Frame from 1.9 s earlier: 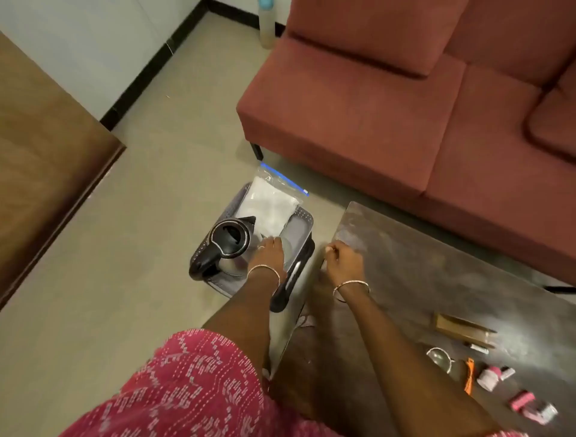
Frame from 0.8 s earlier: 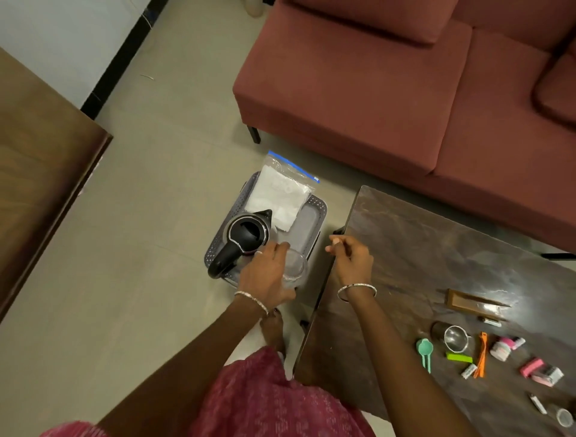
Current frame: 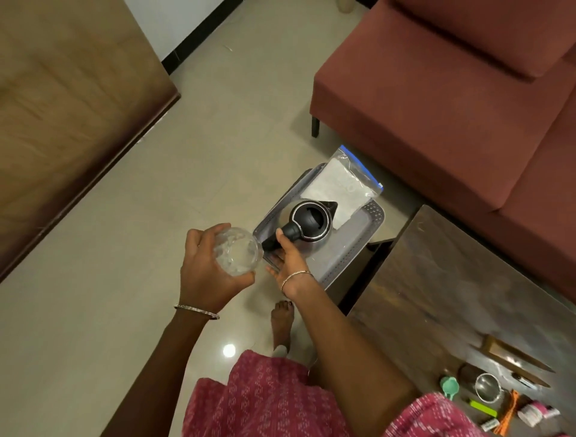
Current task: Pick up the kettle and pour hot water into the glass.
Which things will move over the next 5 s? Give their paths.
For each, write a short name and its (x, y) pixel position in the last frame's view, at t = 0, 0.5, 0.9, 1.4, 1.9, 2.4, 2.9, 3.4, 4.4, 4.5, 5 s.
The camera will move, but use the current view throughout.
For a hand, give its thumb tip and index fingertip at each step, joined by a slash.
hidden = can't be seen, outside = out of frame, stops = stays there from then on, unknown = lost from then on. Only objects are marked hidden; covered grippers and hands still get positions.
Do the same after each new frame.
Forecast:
steel kettle with black handle: (306, 225) (323, 232) (338, 234) (522, 291) hidden hidden hidden hidden hidden hidden hidden
clear drinking glass: (238, 252) (250, 244) (279, 240) (386, 278) outside hidden hidden hidden hidden hidden hidden
left hand: (254, 274)/(229, 226) (266, 271)/(244, 218) (294, 272)/(275, 210) (413, 327)/(380, 223) unknown
right hand: (272, 232)/(268, 237) (313, 251)/(313, 266) (338, 253)/(343, 262) outside unknown

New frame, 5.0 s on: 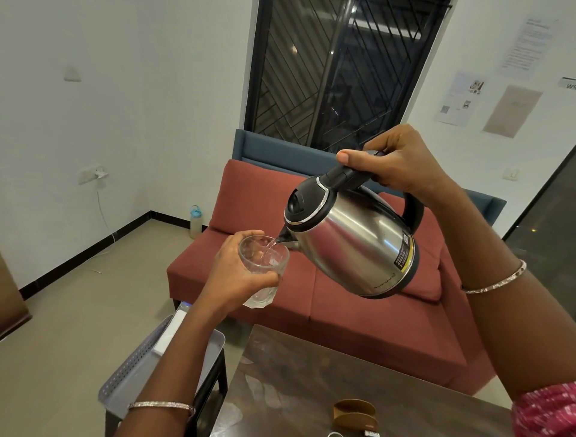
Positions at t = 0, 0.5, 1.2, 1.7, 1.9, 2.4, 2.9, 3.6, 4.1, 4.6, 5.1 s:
steel kettle with black handle: (352, 236) (351, 237) (351, 240) (351, 245) stops
clear drinking glass: (263, 269) (264, 270) (261, 274) (262, 277) stops
left hand: (279, 279)/(265, 233) (281, 281)/(266, 235) (277, 284)/(263, 237) (278, 287)/(264, 241) (277, 288)/(264, 241) (275, 291)/(261, 243) (276, 293)/(262, 244) (275, 293)/(262, 246) (273, 292)/(261, 246) (277, 295)/(265, 247) (278, 294)/(265, 245)
right hand: (340, 155)/(366, 175) (338, 158)/(365, 179) (338, 161)/(365, 182) (340, 166)/(375, 186) (337, 166)/(370, 187) (333, 167)/(370, 186) (327, 168)/(362, 187) (330, 171)/(366, 189) (329, 173)/(359, 188) (329, 174)/(364, 189) (330, 173)/(366, 188)

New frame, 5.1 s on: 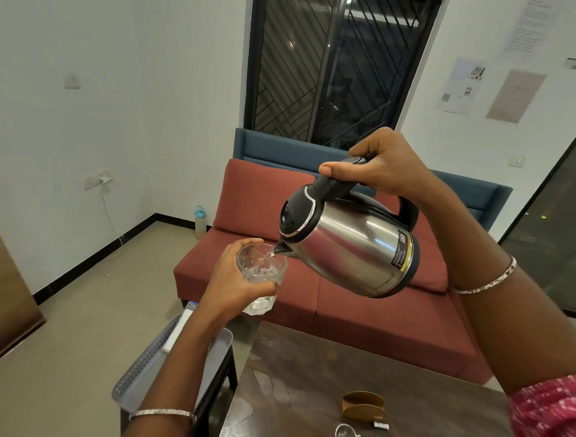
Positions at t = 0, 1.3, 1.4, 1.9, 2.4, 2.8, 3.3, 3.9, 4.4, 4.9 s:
steel kettle with black handle: (348, 240) (345, 240) (345, 241) (343, 239) (345, 240) (347, 242) (350, 243) (354, 246) (359, 246) (361, 251)
clear drinking glass: (262, 277) (262, 275) (262, 276) (261, 274) (262, 276) (264, 279) (267, 281) (268, 283) (272, 286) (275, 289)
left hand: (278, 289)/(264, 242) (276, 288)/(265, 241) (276, 288)/(265, 242) (276, 286)/(264, 240) (277, 288)/(265, 242) (280, 291)/(266, 245) (283, 294)/(269, 247) (285, 296)/(271, 248) (288, 299)/(273, 250) (291, 302)/(276, 254)
right hand: (324, 167)/(360, 180) (318, 168)/(351, 181) (319, 170)/(350, 181) (318, 169)/(348, 182) (319, 170)/(350, 182) (320, 172)/(353, 184) (319, 174)/(351, 183) (323, 177)/(357, 188) (327, 178)/(360, 186) (333, 182)/(368, 192)

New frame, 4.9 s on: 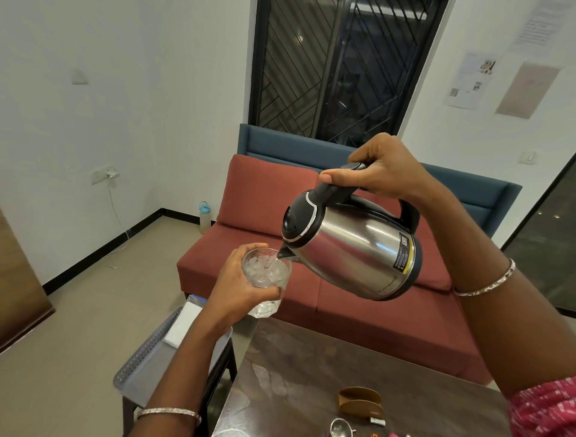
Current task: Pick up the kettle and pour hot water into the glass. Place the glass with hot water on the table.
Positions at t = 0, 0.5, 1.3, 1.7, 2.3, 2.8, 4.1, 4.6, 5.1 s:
steel kettle with black handle: (351, 244) (306, 268) (179, 329) (173, 346) (162, 353) (161, 348) (164, 355) stops
clear drinking glass: (266, 281) (233, 301) (105, 315) (100, 321) (74, 337) (69, 345) (347, 411) outside (474, 432)
left hand: (282, 294)/(269, 247) (256, 313)/(230, 268) (123, 324)/(103, 293) (113, 328)/(99, 302) (90, 337)/(73, 320) (85, 347)/(68, 326) outside/(349, 382) outside/(465, 421) outside/(468, 408)
right hand: (323, 174)/(360, 185) (321, 196)/(327, 217) (206, 288)/(200, 301) (193, 325)/(189, 334) (145, 346)/(143, 360) (126, 344)/(129, 350) outside/(346, 391) outside/(460, 434) outside/(476, 415)

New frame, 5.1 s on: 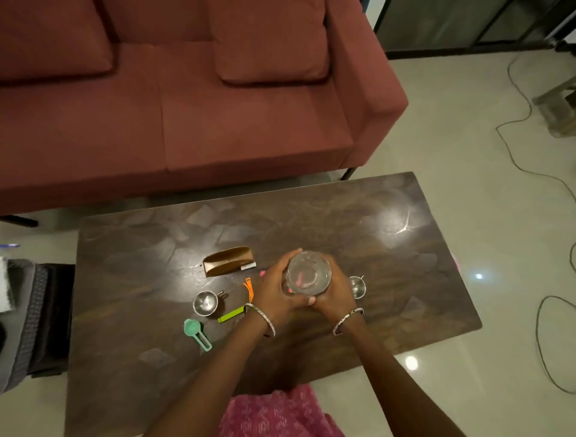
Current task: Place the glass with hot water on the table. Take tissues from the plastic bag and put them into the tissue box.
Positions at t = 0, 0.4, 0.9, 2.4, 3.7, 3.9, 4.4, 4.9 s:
clear drinking glass: (308, 274) (307, 248) (304, 249) stops
blue-zip plastic bag of tissues: (5, 279) (5, 279) (5, 279) (5, 279) (5, 279) (5, 279) (5, 279) outside
left hand: (313, 304)/(300, 256) (317, 264)/(303, 232) (314, 258)/(301, 232) (170, 367)/(174, 360) outside outside outside outside
right hand: (296, 290)/(309, 258) (301, 256)/(308, 237) (300, 251)/(304, 236) (214, 327)/(214, 330) outside outside (1, 242)/(26, 257) outside

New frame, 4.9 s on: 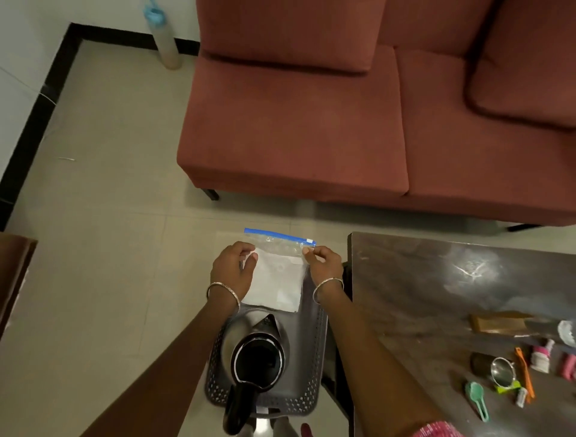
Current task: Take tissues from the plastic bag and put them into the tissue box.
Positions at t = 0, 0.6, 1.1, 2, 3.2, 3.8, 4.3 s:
blue-zip plastic bag of tissues: (275, 273) (332, 372) hidden hidden outside outside outside
left hand: (253, 256)/(254, 251) (373, 348)/(371, 315) unknown
right hand: (302, 247)/(303, 253) (372, 348)/(370, 340) unknown

